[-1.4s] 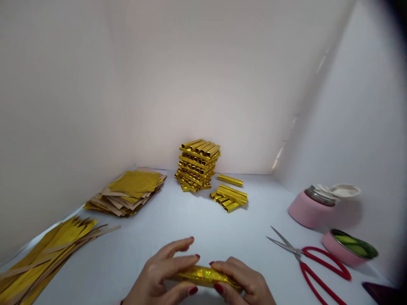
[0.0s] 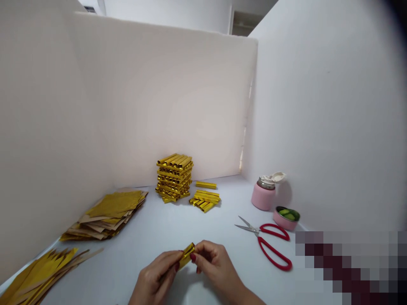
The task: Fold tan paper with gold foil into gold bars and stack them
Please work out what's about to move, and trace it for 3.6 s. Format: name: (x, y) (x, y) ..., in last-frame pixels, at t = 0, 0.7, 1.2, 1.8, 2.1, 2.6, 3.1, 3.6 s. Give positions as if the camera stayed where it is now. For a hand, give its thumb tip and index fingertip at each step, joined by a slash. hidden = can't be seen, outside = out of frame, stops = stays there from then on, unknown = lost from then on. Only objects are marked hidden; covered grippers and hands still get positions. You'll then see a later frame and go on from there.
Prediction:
gold foil paper bar: (181, 262) (179, 262) (180, 261) (184, 271) (184, 284) (175, 279) (179, 283) (164, 280)
left hand: (178, 268)/(187, 256) (180, 267)/(188, 260) (179, 266)/(188, 249) (182, 271)/(191, 259) (188, 278)/(196, 281) (187, 284)/(193, 274) (188, 281)/(193, 280) (187, 278)/(194, 282)
right hand: (189, 253)/(189, 259) (189, 254)/(192, 263) (189, 255)/(187, 263) (194, 253)/(187, 258) (196, 275)/(188, 282) (197, 276)/(189, 281) (196, 280)/(188, 287) (194, 282)/(189, 292)

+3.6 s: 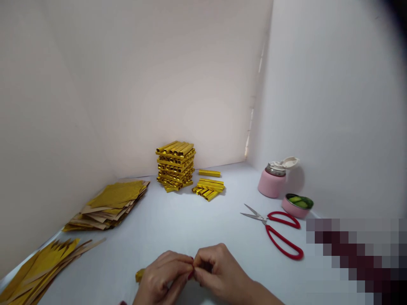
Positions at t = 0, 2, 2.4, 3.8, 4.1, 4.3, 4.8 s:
gold foil paper bar: (165, 273) (186, 254) (187, 254) (175, 245) stops
left hand: (190, 272)/(197, 276) (164, 258)/(166, 257) (168, 258)/(171, 257) (170, 244)/(171, 241) (171, 245)/(171, 242) (171, 245)/(172, 241) (167, 246)/(172, 244)
right hand: (198, 273)/(193, 284) (204, 249)/(208, 247) (203, 250)/(206, 245) (202, 231)/(205, 234) (198, 236)/(202, 241) (198, 236)/(203, 240) (197, 240)/(201, 242)

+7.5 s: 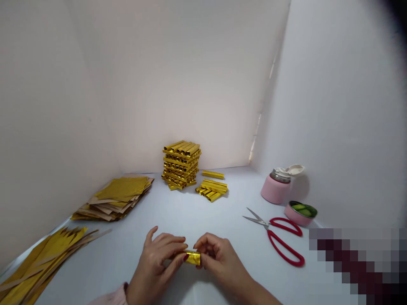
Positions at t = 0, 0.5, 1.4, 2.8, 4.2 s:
gold foil paper bar: (184, 258) (174, 262) (185, 252) (187, 244) (187, 228)
left hand: (184, 252)/(188, 250) (191, 257)/(195, 263) (176, 248)/(179, 253) (168, 247)/(168, 247) (169, 230)/(167, 235)
right hand: (200, 258)/(194, 256) (201, 262)/(195, 260) (206, 251)/(204, 252) (206, 238)/(211, 240) (210, 227)/(210, 234)

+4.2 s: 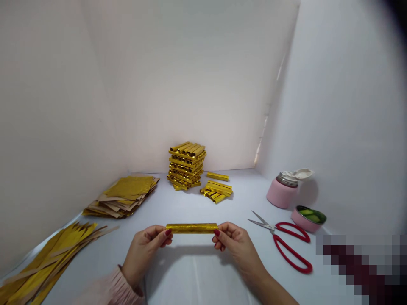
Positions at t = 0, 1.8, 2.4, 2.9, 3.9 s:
gold foil paper bar: (192, 228) (189, 244) (188, 245) (191, 241) (189, 246)
right hand: (214, 228)/(215, 235) (209, 242)/(208, 240) (207, 242)/(208, 241) (209, 238)/(210, 238) (205, 242)/(206, 243)

